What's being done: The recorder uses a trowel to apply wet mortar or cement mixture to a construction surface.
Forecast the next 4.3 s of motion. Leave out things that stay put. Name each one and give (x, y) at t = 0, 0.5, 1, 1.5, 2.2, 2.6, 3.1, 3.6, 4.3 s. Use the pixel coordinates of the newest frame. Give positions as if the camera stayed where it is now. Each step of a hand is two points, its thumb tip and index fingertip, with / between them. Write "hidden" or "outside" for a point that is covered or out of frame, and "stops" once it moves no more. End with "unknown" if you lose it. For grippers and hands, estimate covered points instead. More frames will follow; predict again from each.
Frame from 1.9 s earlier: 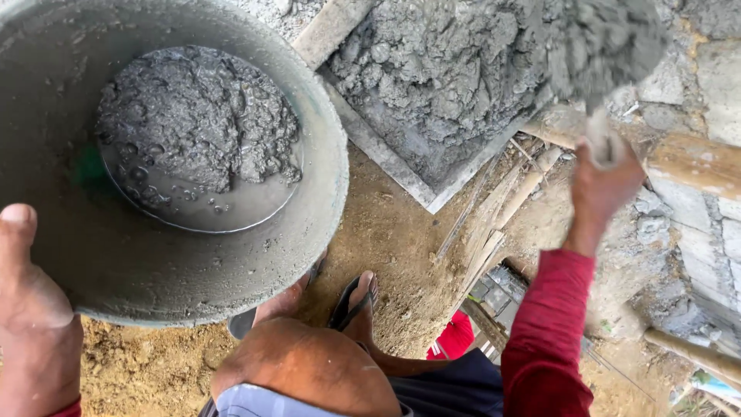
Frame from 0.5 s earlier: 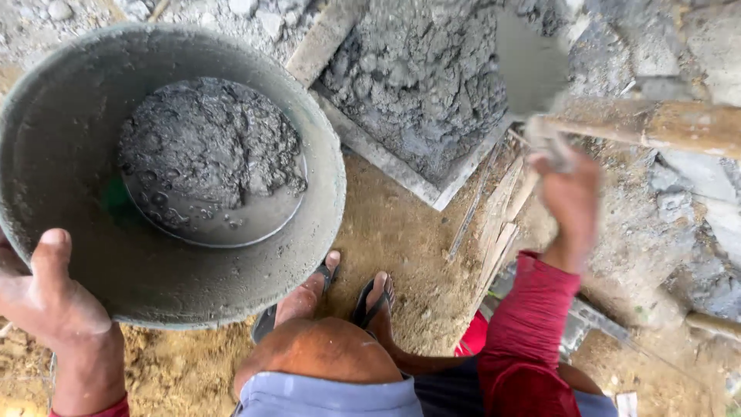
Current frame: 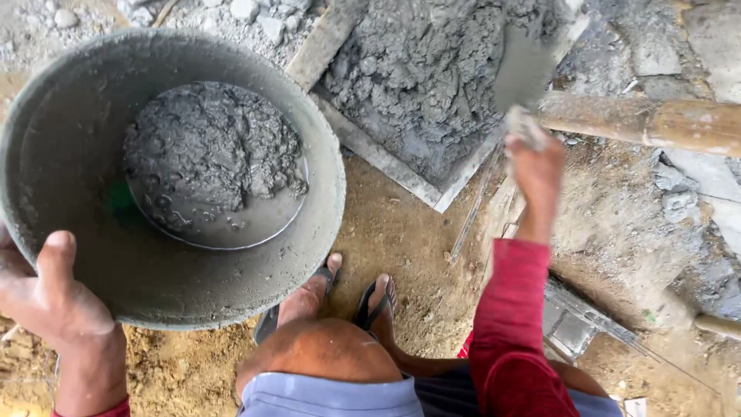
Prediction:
pointed masonry trowel: (522, 88) (505, 85) (476, 78) (500, 86) (478, 82) (555, 86) (531, 97) (506, 99) (470, 177)
left hand: (63, 240)/(45, 206) (70, 244)/(46, 204) (61, 244)/(37, 208) (56, 243)/(30, 215) (70, 228)/(41, 192) (68, 244)/(45, 214) (68, 245)/(32, 199) (62, 242)/(28, 213) (65, 238)/(34, 211)
right hand: (510, 125)/(511, 119) (489, 125)/(500, 116) (453, 127)/(475, 98) (470, 134)/(490, 108) (451, 149)/(465, 131) (505, 144)/(523, 120) (489, 140)/(509, 122) (531, 167)/(531, 142) (512, 207)/(513, 193)

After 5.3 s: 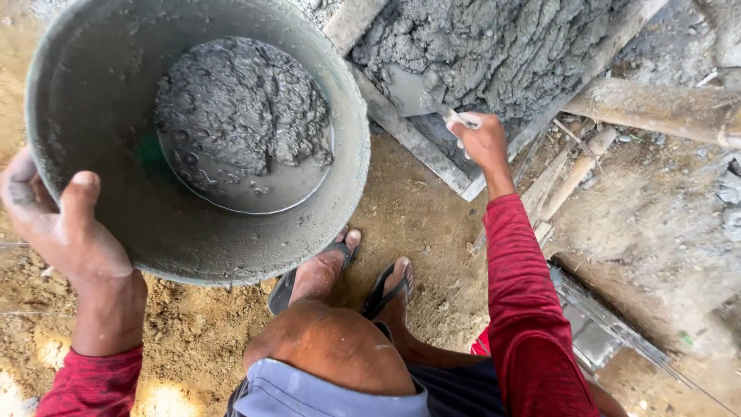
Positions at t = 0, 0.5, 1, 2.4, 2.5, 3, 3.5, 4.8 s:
pointed masonry trowel: (419, 100) (457, 106) (499, 117) (462, 115) (481, 111) (424, 129) (403, 75) (404, 98)
left hand: (84, 188)/(50, 157) (82, 183)/(54, 140) (63, 181)/(25, 153) (76, 174)/(48, 145) (74, 173)/(48, 149) (67, 171)/(39, 142) (61, 178)/(22, 152) (66, 176)/(34, 153)
right hand: (447, 124)/(451, 116) (491, 152)/(494, 138) (543, 136)/(510, 144) (499, 160)/(502, 144) (510, 159)/(505, 146) (447, 183)/(443, 169) (394, 107)/(395, 105) (406, 146)/(407, 139)

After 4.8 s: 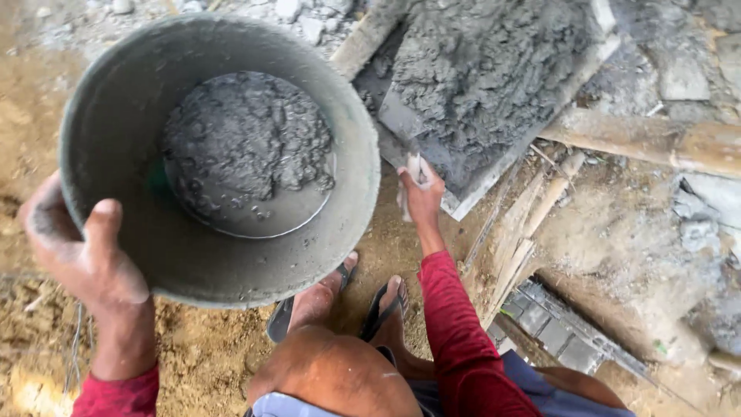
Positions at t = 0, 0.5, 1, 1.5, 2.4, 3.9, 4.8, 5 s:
pointed masonry trowel: (402, 125) (496, 84) (523, 123) (571, 107) (557, 112) (519, 136) (477, 114) (507, 159)
left hand: (109, 197)/(75, 176) (111, 214)/(99, 178) (121, 211)/(91, 164) (112, 211)/(93, 167) (118, 208)/(99, 184) (122, 214)/(91, 190) (116, 206)/(82, 181) (119, 201)/(91, 179)
right hand: (404, 168)/(404, 162) (501, 150)/(486, 136) (525, 149)/(514, 140) (542, 179)/(525, 175) (533, 157)/(510, 154) (507, 174)/(488, 175) (486, 161)/(480, 162) (540, 204)/(546, 196)

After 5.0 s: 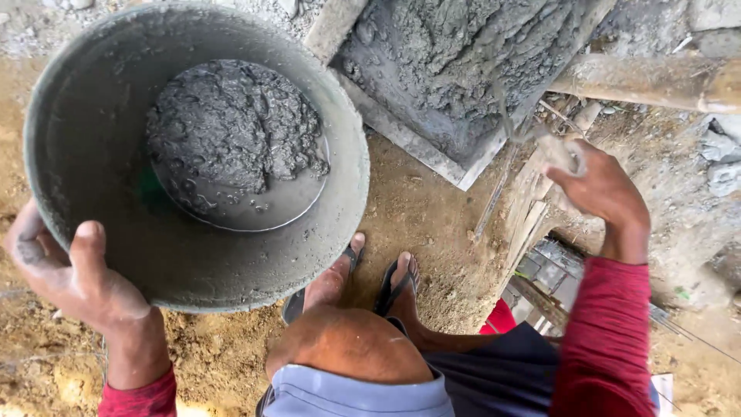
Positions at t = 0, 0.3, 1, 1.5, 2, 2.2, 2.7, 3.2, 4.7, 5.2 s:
mortar-coated green plastic bucket: (197, 156) (191, 152) (196, 164) (190, 159) (183, 154) (180, 151) (184, 155) (171, 151) (181, 159) (182, 158)
pointed masonry trowel: (509, 122) (485, 164) (422, 88) (451, 66) (529, 70) (538, 73) (471, 43) (507, 66) (502, 57) (475, 106)
left hand: (89, 223)/(58, 202) (81, 215)/(58, 193) (67, 220)/(21, 200) (86, 216)/(51, 205) (83, 220)/(51, 197) (75, 215)/(51, 193) (75, 213)/(45, 190) (67, 212)/(39, 190) (66, 219)/(44, 203) (74, 222)/(54, 201)
right hand: (548, 168)/(554, 158) (524, 211)/(525, 186) (425, 123)/(437, 107) (460, 140)/(467, 123) (536, 152)/(528, 137) (571, 149)/(568, 137) (464, 113)/(469, 84) (509, 147)/(522, 124) (504, 124)/(518, 96) (494, 162)/(501, 141)

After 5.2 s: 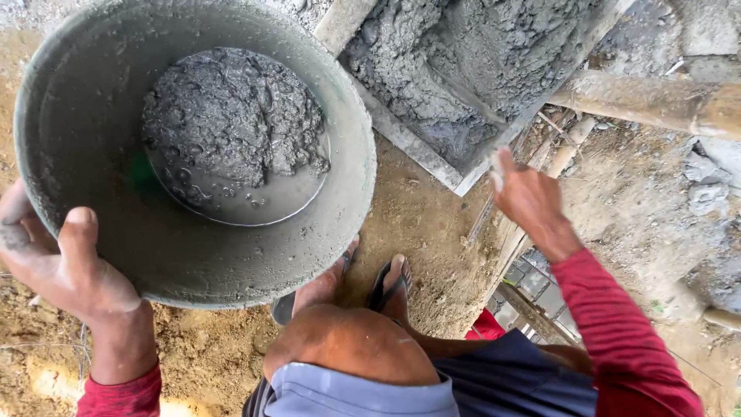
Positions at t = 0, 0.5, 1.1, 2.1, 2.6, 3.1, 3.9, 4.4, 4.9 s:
pointed masonry trowel: (484, 114) (466, 79) (473, 128) (490, 132) (475, 110) (479, 154) (504, 143) (518, 94) (544, 96)
left hand: (81, 208)/(59, 185) (83, 195)/(58, 167) (91, 200)/(70, 171) (86, 214)/(55, 191) (92, 211)/(68, 191) (88, 205)/(65, 174) (106, 227)/(81, 176) (95, 227)/(76, 186) (74, 207)/(43, 183)
right hand: (499, 170)/(507, 150) (470, 148)/(483, 119) (463, 178)/(474, 159) (484, 180)/(494, 163) (476, 167)/(485, 149) (481, 192)/(480, 189) (497, 194)/(510, 180) (514, 145)/(527, 132) (542, 168)/(544, 150)

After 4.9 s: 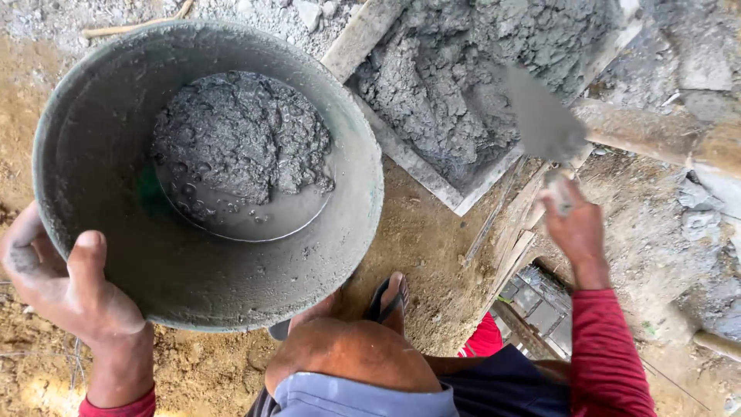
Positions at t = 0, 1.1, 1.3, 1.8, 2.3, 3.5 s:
mortar-coated green plastic bucket: (207, 173) (213, 172) (209, 179) (229, 168) (230, 183) (217, 177)
pointed masonry trowel: (546, 127) (563, 34) (525, 81) (524, 16) (503, 18) (484, 102)
right hand: (543, 197)/(545, 179) (545, 90)/(565, 73) (549, 133)/(564, 114) (528, 92)/(543, 73) (521, 102)/(524, 71) (508, 169)/(513, 154)

